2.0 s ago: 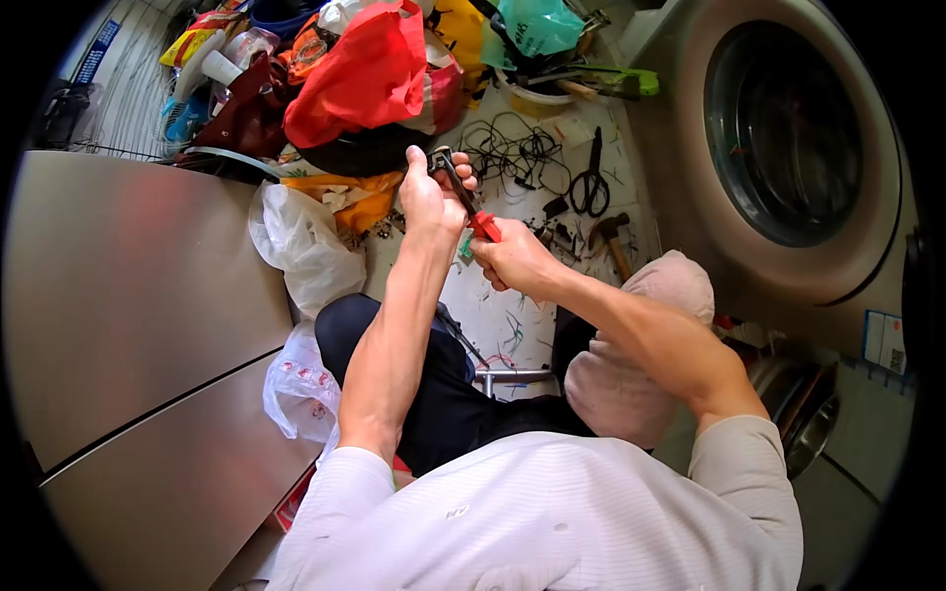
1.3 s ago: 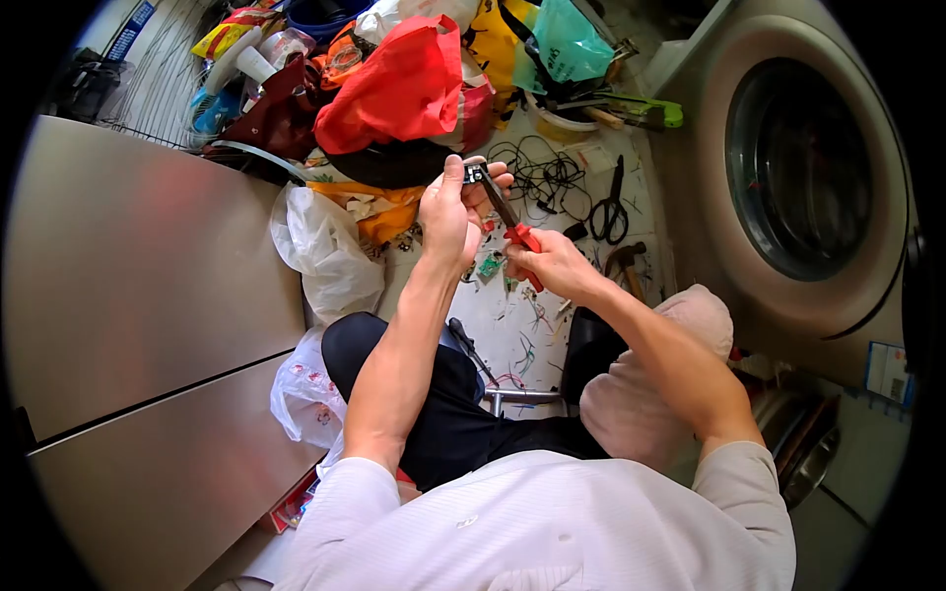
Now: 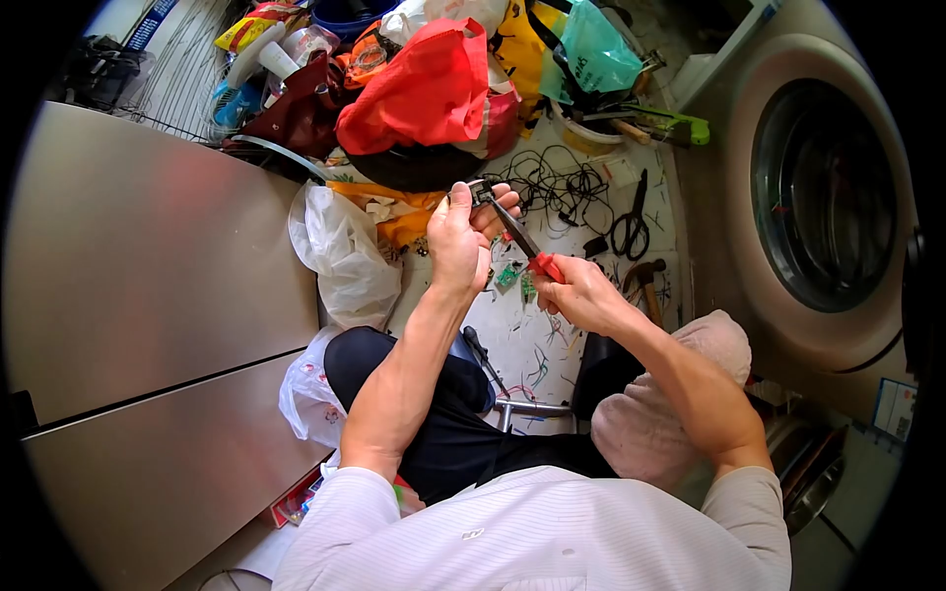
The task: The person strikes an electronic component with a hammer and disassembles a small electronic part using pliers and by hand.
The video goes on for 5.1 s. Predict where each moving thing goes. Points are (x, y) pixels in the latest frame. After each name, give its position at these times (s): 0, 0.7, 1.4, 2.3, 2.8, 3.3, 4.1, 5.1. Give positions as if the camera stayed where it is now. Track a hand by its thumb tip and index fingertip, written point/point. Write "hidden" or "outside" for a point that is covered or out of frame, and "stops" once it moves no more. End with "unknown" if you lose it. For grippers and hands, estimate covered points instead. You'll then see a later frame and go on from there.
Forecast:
red-handled long-nose pliers: (535, 256) (545, 244) (547, 240) (545, 247) (565, 265) (595, 277) (566, 269) (578, 271)
small black electronic part: (479, 194) (474, 197) (485, 194) (477, 198) (479, 200) (508, 211) (512, 218) (524, 215)
left hand: (455, 184)/(482, 186) (460, 185)/(480, 190) (468, 183)/(489, 186) (454, 187)/(480, 190) (460, 193)/(482, 189) (491, 204)/(511, 204) (492, 208)/(518, 211) (508, 204)/(530, 206)
right hand: (536, 275)/(548, 290) (562, 256)/(568, 253) (570, 259)/(569, 251) (552, 264)/(558, 264) (576, 280)/(585, 275) (620, 290)/(619, 285) (575, 297)/(581, 303) (582, 300)/(589, 309)

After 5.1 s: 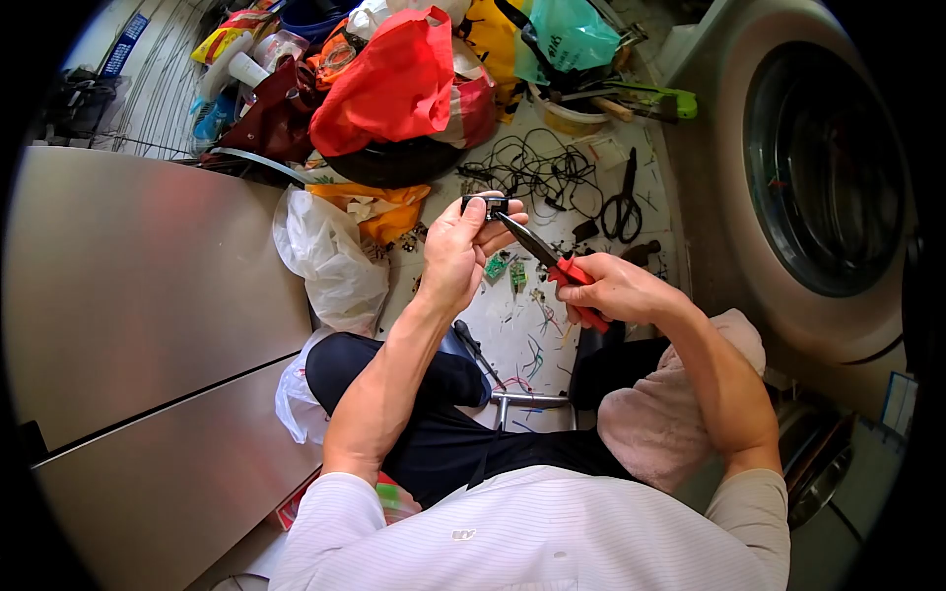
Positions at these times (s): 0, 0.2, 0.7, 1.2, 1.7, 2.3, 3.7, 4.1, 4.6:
red-handled long-nose pliers: (554, 263) (557, 265) (554, 248) (550, 246) (545, 254) (541, 263) (541, 264) (534, 274) (536, 253)
small black electronic part: (492, 207) (497, 209) (482, 200) (486, 207) (480, 213) (476, 224) (481, 231) (478, 228) (469, 212)
left hand: (473, 198)/(498, 197) (485, 199)/(507, 198) (458, 189)/(486, 193) (468, 195)/(483, 206) (454, 182)/(481, 214) (460, 189)/(470, 222) (474, 194)/(477, 233) (466, 183)/(475, 219) (446, 177)/(463, 209)
right hand: (561, 294)/(569, 303) (563, 294)/(573, 304) (557, 281)/(568, 295) (563, 266)/(569, 260) (557, 274)/(568, 268) (552, 279)/(560, 275) (552, 285)/(561, 282) (534, 311)/(552, 325) (544, 279)/(547, 270)

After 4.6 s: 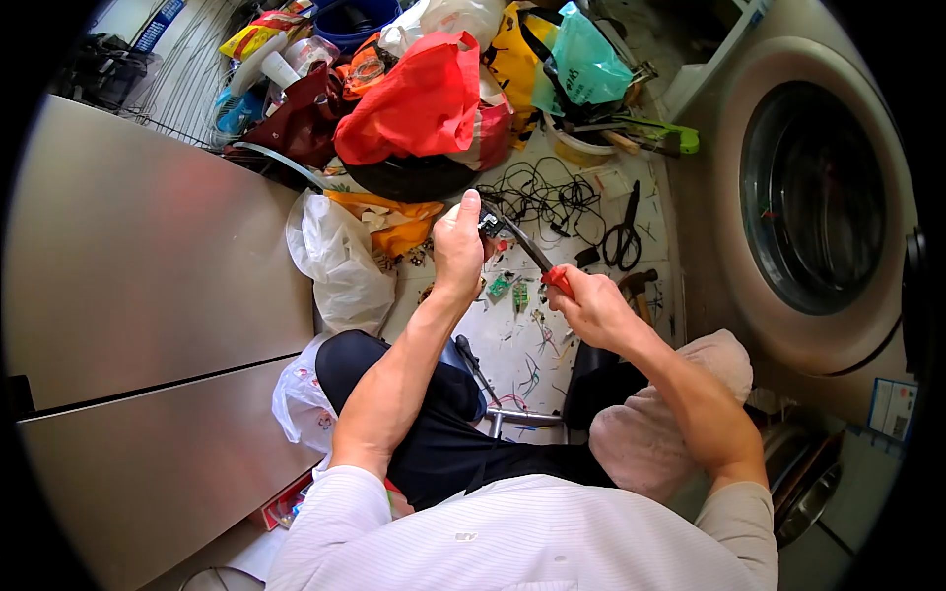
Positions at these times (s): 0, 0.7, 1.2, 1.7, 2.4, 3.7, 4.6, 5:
red-handled long-nose pliers: (545, 267) (545, 273) (553, 282) (563, 277) (550, 276) (545, 270) (537, 264) (534, 269)
small black electronic part: (489, 225) (494, 226) (491, 242) (495, 254) (494, 231) (499, 236) (486, 233) (483, 234)
left hand: (471, 191)/(484, 222) (472, 191)/(489, 225) (478, 199)/(483, 234) (493, 219)/(505, 247) (464, 199)/(487, 227) (469, 215)/(495, 230) (456, 206)/(496, 217) (456, 203)/(485, 224)
right hand: (552, 292)/(555, 284) (555, 299)/(557, 295) (561, 296)/(567, 294) (581, 281)/(581, 276) (556, 296)/(561, 297) (554, 295)/(554, 280) (539, 283)/(548, 277) (535, 287)/(543, 283)

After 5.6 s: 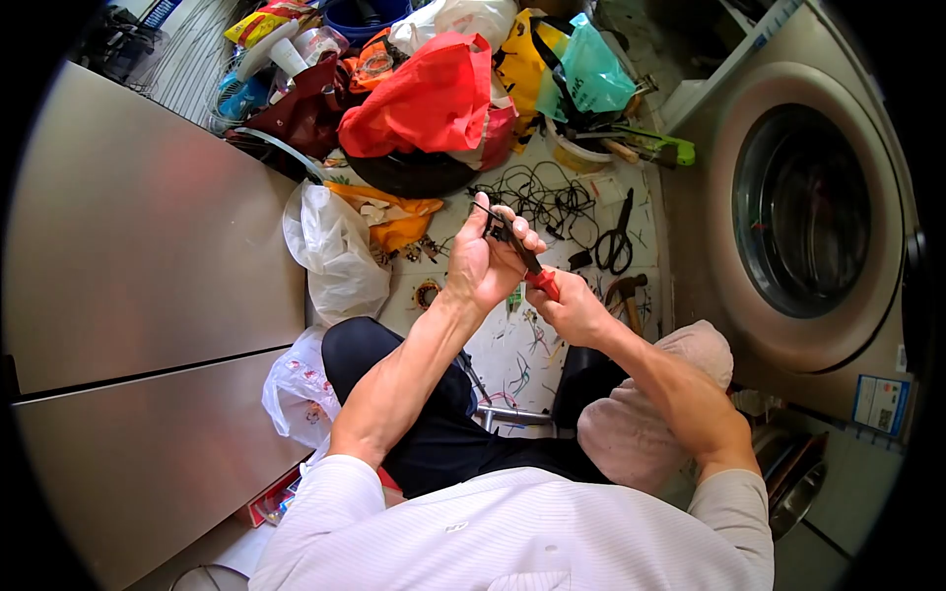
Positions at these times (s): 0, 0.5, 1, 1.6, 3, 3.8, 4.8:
red-handled long-nose pliers: (535, 270) (531, 277) (534, 270) (530, 267) (544, 256) (550, 259) (560, 284)
small black electronic part: (497, 228) (499, 227) (501, 218) (493, 215) (472, 217) (489, 229) (501, 247)
left hand: (473, 195)/(500, 216) (479, 192)/(505, 212) (476, 194)/(513, 203) (470, 198)/(509, 201) (456, 194)/(485, 196) (475, 193)/(502, 205) (501, 220)/(515, 226)
right hand: (533, 295)/(539, 297) (521, 310)/(539, 316) (524, 299)/(522, 313) (524, 291)/(513, 310) (547, 273)/(554, 271) (559, 272)/(568, 269) (573, 300)/(583, 298)

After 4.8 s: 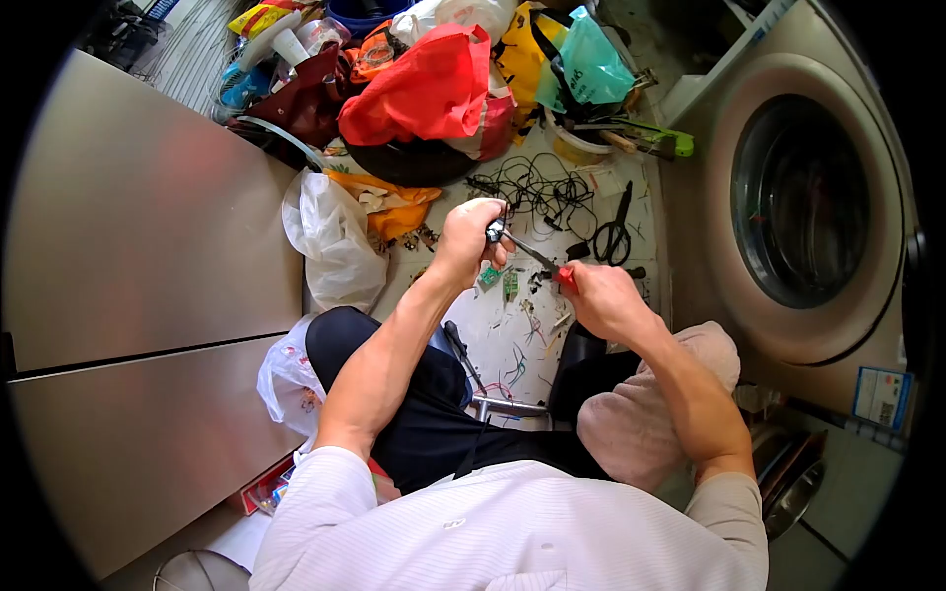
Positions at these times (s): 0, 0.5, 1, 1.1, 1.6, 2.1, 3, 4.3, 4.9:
red-handled long-nose pliers: (554, 269) (552, 249) (550, 245) (550, 244) (541, 264) (557, 255) (556, 251) (560, 246) (556, 242)
left hand: (495, 204)/(510, 210) (487, 210)/(504, 212) (497, 218)/(512, 225) (497, 217)/(515, 225) (484, 205)/(503, 220) (487, 201)/(509, 214) (496, 207)/(516, 231) (481, 191)/(506, 210) (498, 206)/(522, 232)
right hand: (567, 285)/(577, 283) (567, 251)/(575, 243) (575, 249)/(576, 243) (579, 247)/(575, 235) (544, 275)/(554, 273) (550, 281)/(564, 291) (581, 250)/(578, 236) (577, 253)/(575, 237) (583, 243)/(578, 216)

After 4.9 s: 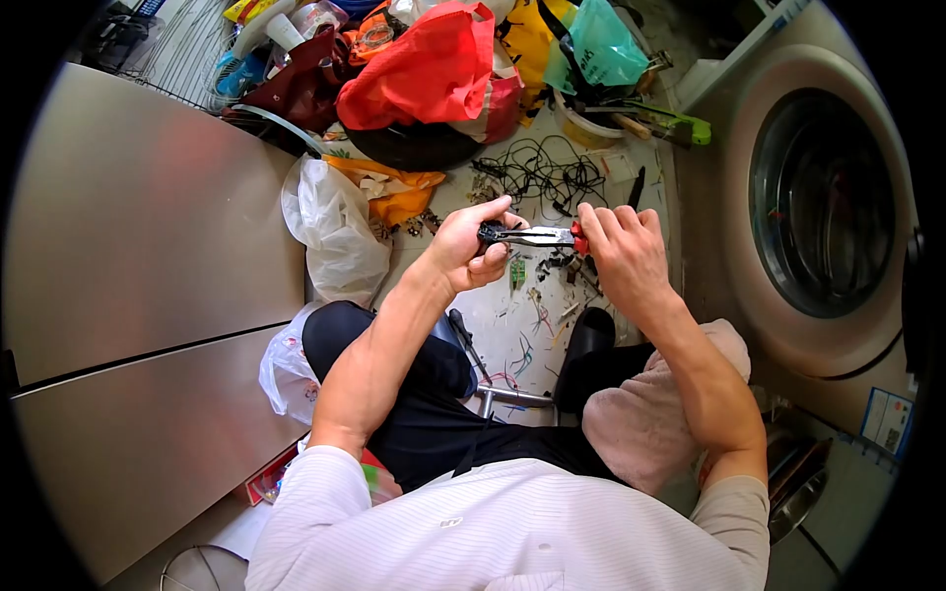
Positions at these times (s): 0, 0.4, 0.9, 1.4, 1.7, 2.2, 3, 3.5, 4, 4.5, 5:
red-handled long-nose pliers: (565, 236) (567, 241) (562, 263) (554, 262) (569, 251) (576, 268) (613, 237) (618, 226) (597, 231) (561, 263) (544, 255)
small black electronic part: (489, 233) (496, 240) (494, 237) (489, 228) (495, 218) (490, 236) hidden hidden (515, 222) (485, 207) (476, 205)
left hand: (502, 197)/(527, 226) (514, 208)/(530, 240) (506, 202)/(518, 235) (490, 183)/(526, 216) (483, 184)/(517, 199) (500, 202)/(513, 211) (524, 247)/(523, 251) (530, 273)/(533, 277) (517, 199)/(536, 202) (475, 179)/(507, 170) (463, 176)/(487, 175)
right hand: (594, 238)/(588, 209) (593, 240)/(590, 212) (577, 270)/(581, 264) (548, 290)/(572, 302) (564, 275)/(580, 283) (570, 290)/(568, 308) (618, 269)/(621, 279) (618, 253)/(621, 262) (603, 258)/(605, 264) (565, 290)/(563, 279) (548, 281)/(546, 269)

